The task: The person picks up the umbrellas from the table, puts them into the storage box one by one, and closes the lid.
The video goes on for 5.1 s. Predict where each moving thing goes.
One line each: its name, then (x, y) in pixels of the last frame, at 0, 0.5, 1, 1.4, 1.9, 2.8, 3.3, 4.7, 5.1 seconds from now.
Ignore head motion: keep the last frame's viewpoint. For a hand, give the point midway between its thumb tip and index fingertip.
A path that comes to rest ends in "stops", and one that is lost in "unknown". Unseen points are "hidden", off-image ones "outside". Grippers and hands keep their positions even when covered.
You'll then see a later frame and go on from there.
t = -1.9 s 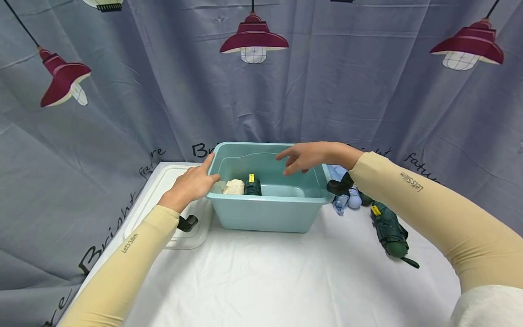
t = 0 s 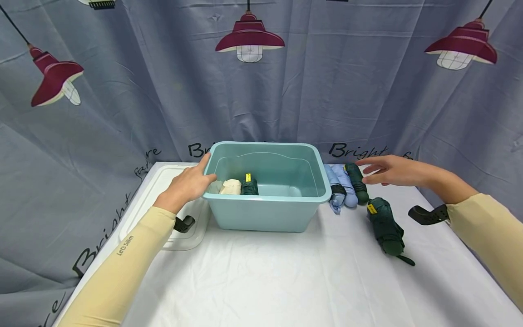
dark green folded umbrella with yellow tag: (385, 226) (385, 226) (385, 226) (385, 226) (385, 226) (385, 229) (385, 228) (384, 216) (380, 207)
right hand: (365, 172) (375, 184) (385, 195) (389, 201) (393, 207) (384, 208) (385, 209) (386, 198) (379, 189)

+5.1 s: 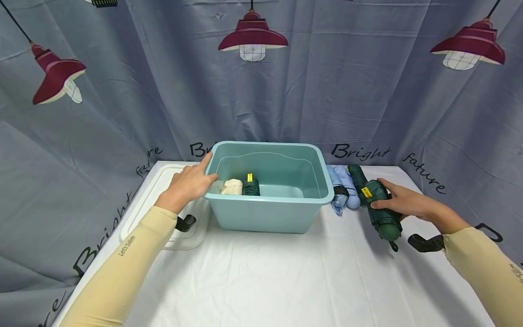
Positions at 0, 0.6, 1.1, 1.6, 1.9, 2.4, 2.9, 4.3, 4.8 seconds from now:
dark green folded umbrella with yellow tag: (382, 210) (375, 196) (367, 183) (352, 171) (339, 164) (321, 160) (306, 163) (277, 181) (275, 185)
right hand: (382, 191) (375, 177) (363, 165) (346, 153) (334, 146) (315, 143) (301, 146) (270, 172) (269, 180)

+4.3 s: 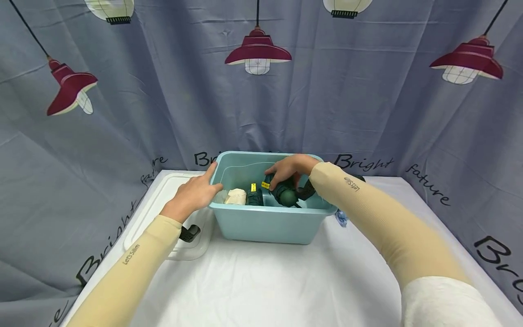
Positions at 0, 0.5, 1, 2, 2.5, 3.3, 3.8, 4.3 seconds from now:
dark green folded umbrella with yellow tag: (281, 190) (279, 194) (275, 198) stops
right hand: (274, 182) (273, 189) (270, 196) (269, 193) (268, 190) (274, 185) (281, 180) (306, 172)

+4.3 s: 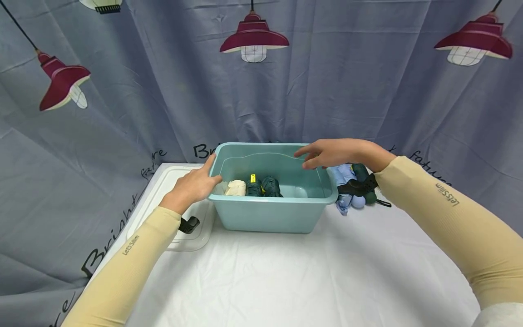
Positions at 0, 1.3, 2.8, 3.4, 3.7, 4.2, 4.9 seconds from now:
slim dark green folded umbrella: (364, 183) (364, 183) (365, 184) (366, 185) (367, 186) (370, 186) (373, 177)
right hand: (305, 163) (367, 157) (370, 174) (371, 176) (373, 177) (378, 176) (380, 166)

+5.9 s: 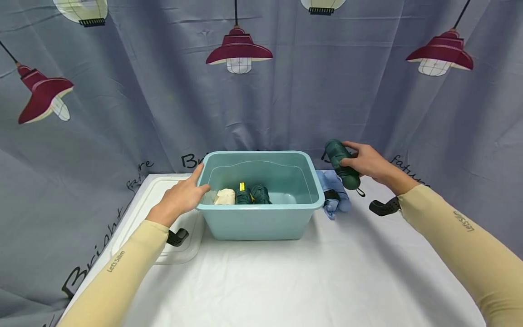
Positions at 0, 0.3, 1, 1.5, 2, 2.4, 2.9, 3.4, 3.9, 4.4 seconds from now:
slim dark green folded umbrella: (342, 164) (336, 163) (313, 163) (296, 169) (285, 180) (281, 183) (278, 187) (279, 192) (276, 195) (275, 195)
right hand: (349, 151) (340, 149) (313, 150) (295, 159) (281, 174) (278, 177) (274, 183) (274, 188) (274, 192) (274, 183)

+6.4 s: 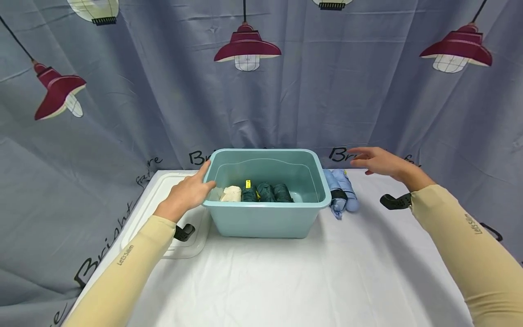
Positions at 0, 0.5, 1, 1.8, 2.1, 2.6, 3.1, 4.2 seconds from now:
light blue folded umbrella: (346, 190) (346, 190) (346, 190) (348, 190) (347, 189) (352, 192) (354, 191) (362, 176)
right hand: (355, 158) (361, 167) (359, 174) (352, 181) (353, 181) (358, 182) (361, 183) (370, 166)

